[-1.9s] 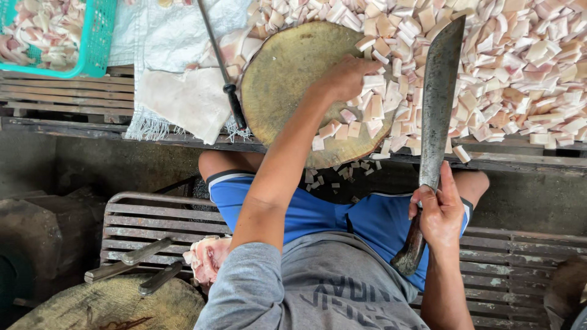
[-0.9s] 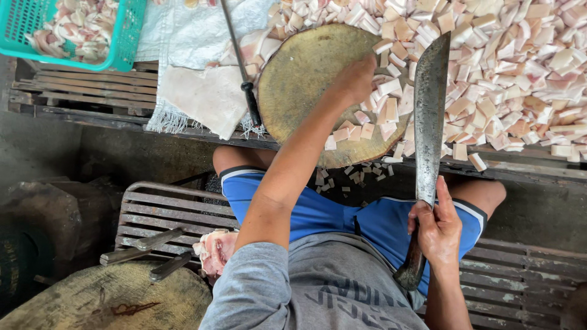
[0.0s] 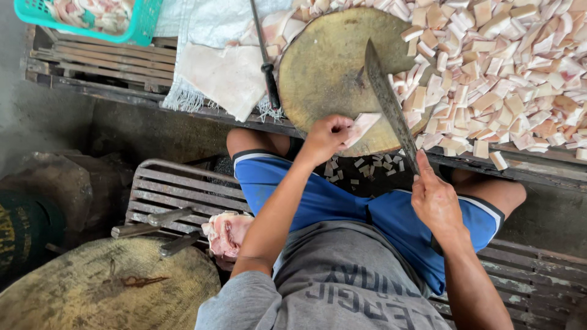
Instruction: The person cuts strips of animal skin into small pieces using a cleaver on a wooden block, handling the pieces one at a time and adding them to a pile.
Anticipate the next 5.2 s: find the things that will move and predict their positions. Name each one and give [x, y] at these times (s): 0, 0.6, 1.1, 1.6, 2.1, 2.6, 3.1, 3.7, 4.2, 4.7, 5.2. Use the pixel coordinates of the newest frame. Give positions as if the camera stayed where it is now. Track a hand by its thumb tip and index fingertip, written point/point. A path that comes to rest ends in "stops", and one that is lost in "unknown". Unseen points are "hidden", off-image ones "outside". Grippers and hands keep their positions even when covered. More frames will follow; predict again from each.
large steel cleaver: [402, 133] [382, 151] [405, 146] [438, 131] [464, 141] [503, 145] [455, 154] [397, 144] [373, 152] [393, 150] [459, 139]
pale pink skin strip: [360, 127] [353, 131] [351, 130] [347, 132] hidden hidden hidden hidden hidden hidden hidden
short pale skin strip: hidden hidden hidden hidden hidden hidden [383, 56] [360, 135] [352, 138] [350, 136] hidden
left hand: [358, 128]/[356, 123] [338, 131]/[336, 128] [340, 131]/[338, 129] [337, 137]/[330, 130] [394, 109]/[395, 106] [450, 80]/[439, 86] [379, 55]/[384, 40] [357, 136]/[354, 127] [340, 132]/[339, 132] [337, 134]/[337, 132] [386, 138]/[393, 114]
right hand: [418, 179]/[421, 150] [408, 208]/[406, 178] [413, 203]/[429, 178] [417, 205]/[433, 179] [455, 196]/[479, 163] [481, 198]/[516, 170] [453, 209]/[473, 178] [415, 193]/[418, 163] [408, 207]/[407, 179] [409, 209]/[423, 182] [451, 194]/[475, 160]

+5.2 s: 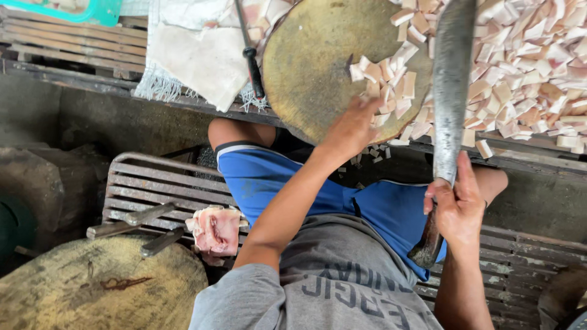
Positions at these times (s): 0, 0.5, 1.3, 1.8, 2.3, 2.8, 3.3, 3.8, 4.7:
large steel cleaver: [448, 128] [477, 133] [424, 151] [404, 117] [407, 130] [383, 130] [375, 131] [373, 136] [380, 148]
long pale skin strip: hidden hidden [376, 32] outside [364, 132] [357, 135] [355, 132] [355, 132] [347, 133]
left hand: [375, 129]/[381, 104] [399, 102]/[402, 86] [385, 36]/[375, 39] outside [338, 144]/[348, 133] [327, 147]/[336, 139] [332, 143]/[341, 133] [333, 141]/[341, 136] [330, 144]/[331, 140]
right hand: [440, 184]/[464, 149] [459, 190]/[492, 158] [425, 199]/[452, 168] [423, 164]/[428, 135] [419, 178]/[429, 149] [407, 194]/[409, 163] [405, 191]/[402, 162] [402, 192]/[401, 164] [412, 207]/[412, 180]

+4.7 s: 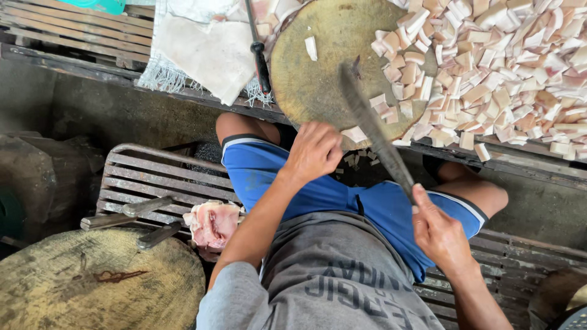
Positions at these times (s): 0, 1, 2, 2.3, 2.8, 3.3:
large steel cleaver: [385, 151] [487, 73] [512, 116] [436, 126] [449, 95] [268, 106]
honing steel with black handle: [254, 33] [254, 33] [254, 33] [254, 33] [252, 32] [353, 71]
left hand: [336, 145]/[337, 141] [323, 46]/[317, 27] [486, 53]/[500, 45] [307, 46]/[304, 43] [267, 67]/[270, 77] [311, 139]/[301, 156]
right hand: [415, 210]/[417, 184] [463, 135]/[491, 101] [469, 173]/[505, 136] [413, 177]/[432, 145] [392, 181]/[396, 175] [342, 154]/[348, 146]

